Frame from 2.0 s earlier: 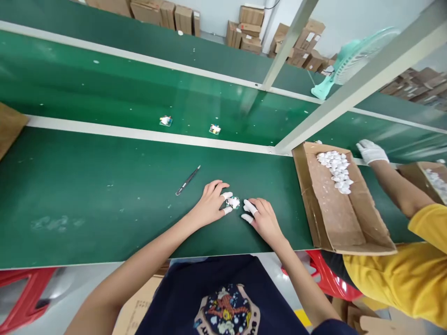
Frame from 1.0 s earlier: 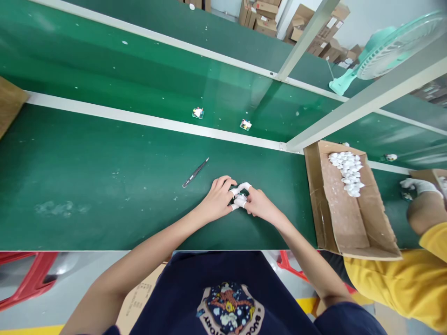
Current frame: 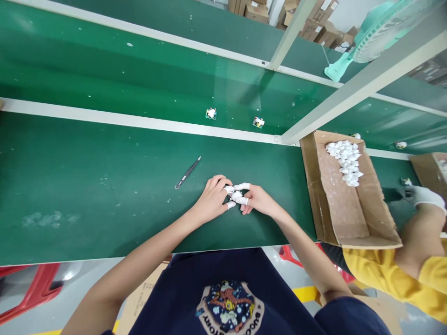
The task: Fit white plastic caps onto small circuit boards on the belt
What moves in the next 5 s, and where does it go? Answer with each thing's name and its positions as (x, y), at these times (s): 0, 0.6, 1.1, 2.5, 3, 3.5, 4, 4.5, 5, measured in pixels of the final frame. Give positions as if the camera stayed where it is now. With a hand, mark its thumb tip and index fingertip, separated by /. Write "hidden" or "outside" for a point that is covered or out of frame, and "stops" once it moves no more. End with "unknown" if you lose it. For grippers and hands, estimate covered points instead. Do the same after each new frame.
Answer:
left hand: (233, 201)/(235, 192) (231, 202)/(235, 195) (232, 200)/(234, 191) (229, 202)/(229, 198) (229, 201)/(229, 202) (230, 200)/(233, 193) stops
right hand: (234, 201)/(234, 192) (234, 202)/(234, 194) (237, 192)/(234, 191) (233, 203)/(233, 193) (238, 203)/(238, 200) (237, 200)/(238, 198) (237, 194)/(234, 191) (238, 205)/(237, 193) (240, 208)/(238, 196)

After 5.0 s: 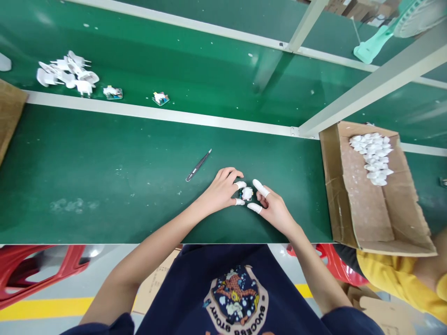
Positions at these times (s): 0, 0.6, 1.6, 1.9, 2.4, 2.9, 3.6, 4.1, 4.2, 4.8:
small green circuit board: (245, 195) (244, 194) (259, 109) (403, 125) stops
small green circuit board: (161, 98) (161, 98) (161, 98) (161, 98) (231, 157) (251, 185) stops
shallow cardboard box of white caps: (376, 190) (376, 190) (376, 190) (376, 190) (376, 190) (376, 190) (373, 188) (362, 189) stops
white plastic cap: (247, 194) (246, 193) (258, 106) (405, 122) stops
left hand: (242, 199)/(244, 188) (242, 198)/(245, 188) (233, 187)/(235, 175) (234, 191)/(237, 179) (233, 183)/(238, 171) (238, 188)/(245, 174) (238, 183)/(243, 173) (237, 184)/(241, 174) stops
right hand: (250, 203)/(248, 191) (245, 207)/(246, 196) (257, 118)/(265, 110) (223, 112)/(225, 88) (226, 157)/(232, 153) (353, 183)/(349, 169) (350, 231)/(349, 234) (379, 171)/(380, 165) (373, 169)/(376, 167) (378, 172)/(381, 169)

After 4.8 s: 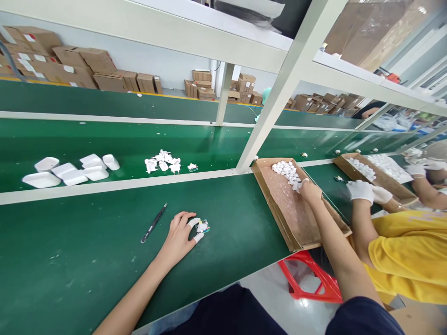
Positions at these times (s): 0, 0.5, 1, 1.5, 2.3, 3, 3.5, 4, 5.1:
small green circuit board: (203, 226) (200, 227) (201, 228) (201, 231) (190, 239) (188, 237) (193, 231) (196, 230) (191, 247)
shallow cardboard box of white caps: (298, 203) (298, 203) (297, 206) (293, 221) (274, 226) stops
white plastic cap: hidden hidden hidden hidden hidden (206, 235) (206, 232) hidden (212, 245)
left hand: (199, 231)/(200, 222) (200, 233)/(201, 222) (201, 233)/(202, 222) (202, 234)/(204, 223) (204, 241)/(203, 236) (204, 240)/(205, 234) (204, 237)/(206, 231) (204, 238)/(208, 232) (206, 248)/(207, 241)
right hand: (302, 186)/(304, 184) (290, 194)/(291, 199) (275, 223)/(275, 223) (280, 249)/(279, 247) (207, 236)/(208, 228) (204, 233)/(206, 230) (259, 190)/(258, 188) unknown

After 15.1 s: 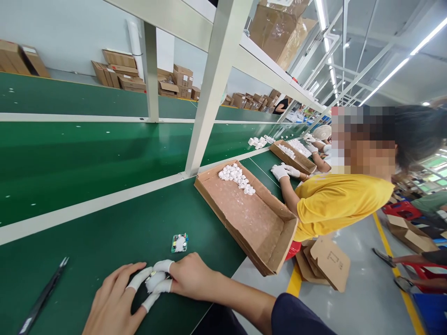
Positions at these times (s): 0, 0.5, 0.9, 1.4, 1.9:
small green circuit board: (152, 279) (153, 281) (155, 285) (161, 294) (161, 295)
white plastic cap: (155, 281) (155, 282) (158, 284) (165, 289) (166, 290)
left hand: (142, 296)/(144, 282) (143, 294)/(141, 291) (145, 293)/(149, 283) (161, 302)/(157, 290) (161, 302)/(157, 287)
right hand: (154, 291)/(166, 276) (158, 288)/(169, 276) (176, 283)/(180, 288) (168, 295)/(168, 284) (164, 295)/(166, 282)

